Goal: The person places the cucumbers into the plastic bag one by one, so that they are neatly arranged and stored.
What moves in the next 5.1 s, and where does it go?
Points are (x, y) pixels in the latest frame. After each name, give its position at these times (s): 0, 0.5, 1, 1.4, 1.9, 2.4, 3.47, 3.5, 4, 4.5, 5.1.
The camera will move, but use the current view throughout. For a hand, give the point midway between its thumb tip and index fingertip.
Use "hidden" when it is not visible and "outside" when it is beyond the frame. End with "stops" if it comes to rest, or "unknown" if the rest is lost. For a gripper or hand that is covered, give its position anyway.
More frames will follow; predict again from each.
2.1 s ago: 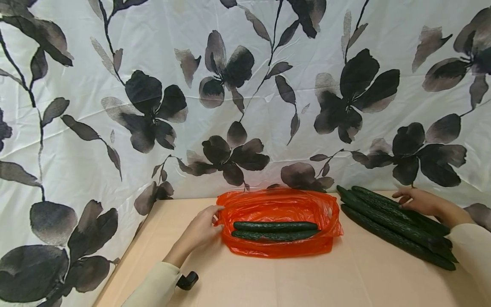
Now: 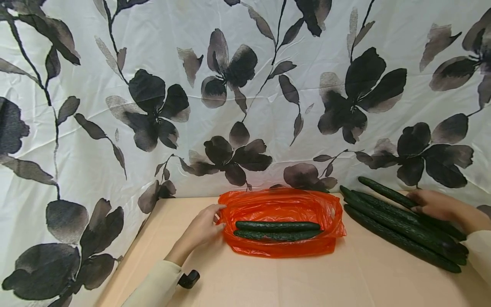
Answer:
slender dark green cucumber: (413, 206) (410, 199) (405, 196) (401, 199) (386, 199) (369, 195) (336, 195) (334, 196) (317, 200) (300, 202) (282, 200)
right hand: (412, 206) (402, 198) (395, 194) (391, 197) (377, 198) (361, 194) (329, 197) (328, 197) (314, 203) (300, 205) (286, 204)

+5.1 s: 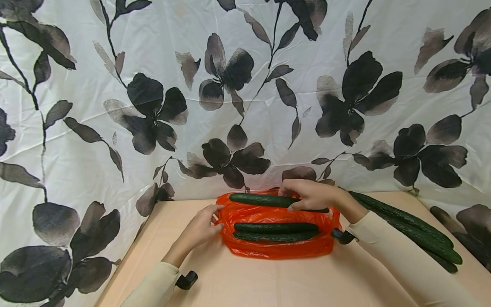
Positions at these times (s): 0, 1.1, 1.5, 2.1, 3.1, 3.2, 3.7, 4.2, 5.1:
slender dark green cucumber: (279, 202) (274, 208) (272, 213) (272, 217) stops
right hand: (283, 206) (278, 212) (275, 216) (274, 219) (275, 219) (275, 220) (274, 220) (276, 218) (298, 212)

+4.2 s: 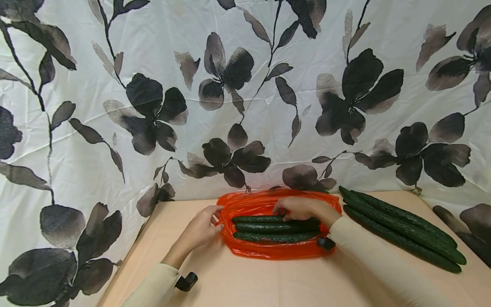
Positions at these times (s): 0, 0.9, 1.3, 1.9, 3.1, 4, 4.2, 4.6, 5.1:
right hand: (277, 219) (299, 213) (314, 210) (338, 205) (385, 204) (399, 211) stops

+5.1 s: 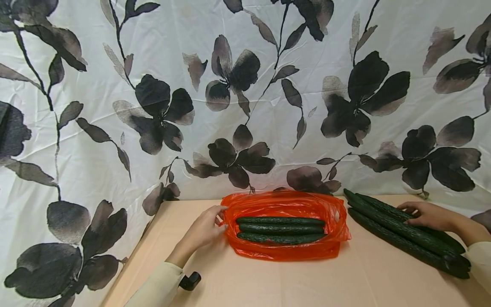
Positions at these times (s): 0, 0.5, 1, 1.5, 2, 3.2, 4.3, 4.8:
thick tapered green cucumber: (413, 218) (409, 213) (408, 211) (410, 213) (406, 208) (361, 198) (321, 201) (309, 201)
right hand: (403, 216) (401, 212) (400, 210) (404, 211) (400, 208) (356, 198) (321, 202) (308, 203)

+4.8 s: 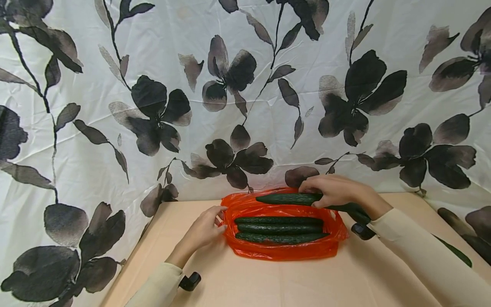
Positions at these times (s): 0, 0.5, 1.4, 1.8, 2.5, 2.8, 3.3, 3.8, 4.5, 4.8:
thick tapered green cucumber: (307, 200) (295, 198) (280, 203) (279, 206) (280, 209) stops
right hand: (306, 202) (293, 199) (279, 205) (278, 207) (280, 211) (280, 213) (278, 213) (283, 208) (300, 209) (313, 208)

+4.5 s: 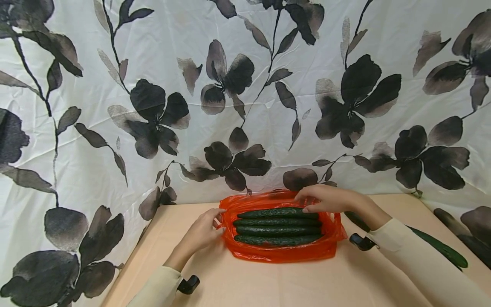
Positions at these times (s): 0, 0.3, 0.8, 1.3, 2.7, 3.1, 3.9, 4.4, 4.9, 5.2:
long dark green cucumber: (407, 229) (407, 229) (407, 229) (407, 229) (407, 229) (401, 227) (401, 226) (396, 219) (383, 209) (375, 205)
right hand: (298, 209) (311, 208) (336, 205) (358, 207) (385, 218) (389, 224) (389, 224) (382, 216) (373, 206) (367, 203)

